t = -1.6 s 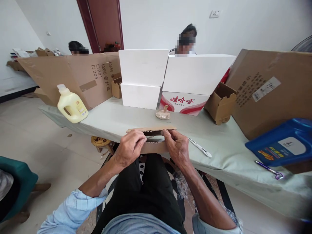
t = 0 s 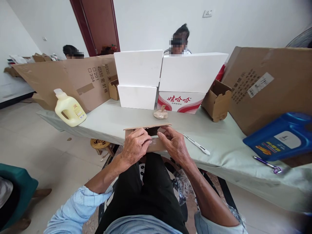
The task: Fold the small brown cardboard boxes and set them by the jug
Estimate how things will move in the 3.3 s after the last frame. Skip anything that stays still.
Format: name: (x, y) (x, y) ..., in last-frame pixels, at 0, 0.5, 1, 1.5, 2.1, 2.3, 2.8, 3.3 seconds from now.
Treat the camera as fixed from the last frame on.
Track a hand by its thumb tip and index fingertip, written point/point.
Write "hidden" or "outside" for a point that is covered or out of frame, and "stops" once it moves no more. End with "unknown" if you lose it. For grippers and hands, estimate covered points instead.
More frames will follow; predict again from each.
small brown cardboard box: (152, 138) (152, 138) (148, 138) (146, 151) (158, 144) (160, 142) (161, 143) (160, 136)
strip of clear tape: (151, 141) (152, 140) (132, 125) (141, 114) (164, 110) (162, 111) hidden hidden
left hand: (150, 139)/(152, 142) (149, 138)/(150, 145) (134, 121)/(130, 124) (142, 114)/(138, 114) (161, 111)/(160, 111) (160, 113)/(159, 113) (159, 113)/(160, 113) (137, 132)/(145, 137)
right hand: (159, 133)/(157, 129) (159, 135)/(156, 135) (161, 133)/(159, 137) (161, 151)/(158, 152) (177, 149)/(173, 147) (179, 150)/(172, 146) (179, 147)/(176, 145) (177, 137)/(176, 143)

